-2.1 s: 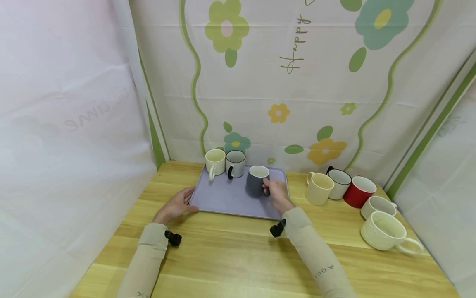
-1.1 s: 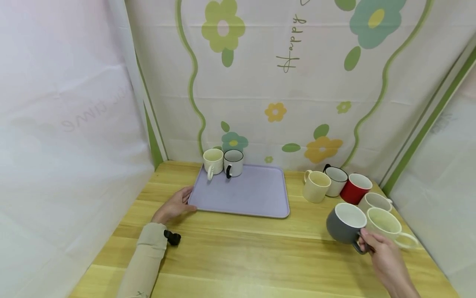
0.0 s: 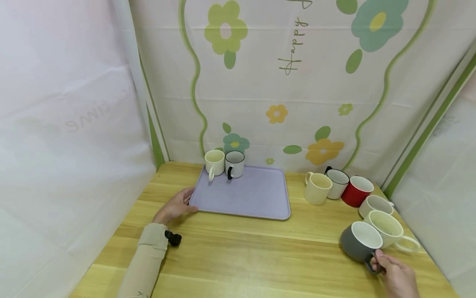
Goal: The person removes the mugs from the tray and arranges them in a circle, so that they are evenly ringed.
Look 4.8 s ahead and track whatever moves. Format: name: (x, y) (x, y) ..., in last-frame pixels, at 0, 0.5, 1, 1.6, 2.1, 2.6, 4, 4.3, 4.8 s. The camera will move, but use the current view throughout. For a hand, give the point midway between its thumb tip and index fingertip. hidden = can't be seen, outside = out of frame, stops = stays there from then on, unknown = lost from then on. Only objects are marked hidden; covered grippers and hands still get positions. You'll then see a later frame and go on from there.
white mug with black rim and handle: (234, 164) (234, 164) (234, 164) (234, 164) (234, 164) (233, 169) (310, 214) (320, 225) (328, 226)
right hand: (377, 254) (382, 254) (365, 217) (262, 178) (231, 174) (230, 178) (307, 226) (317, 236) (321, 235)

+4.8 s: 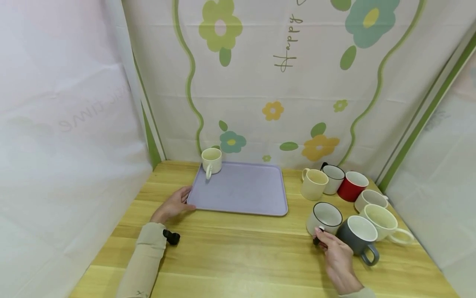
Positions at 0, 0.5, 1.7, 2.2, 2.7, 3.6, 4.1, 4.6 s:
small cream mug: (211, 161) (211, 161) (211, 161) (211, 161) (211, 161) (210, 173) (224, 180) (270, 181)
right hand: (318, 230) (320, 230) (300, 200) (235, 176) (209, 174) (207, 183) (216, 188) (257, 186)

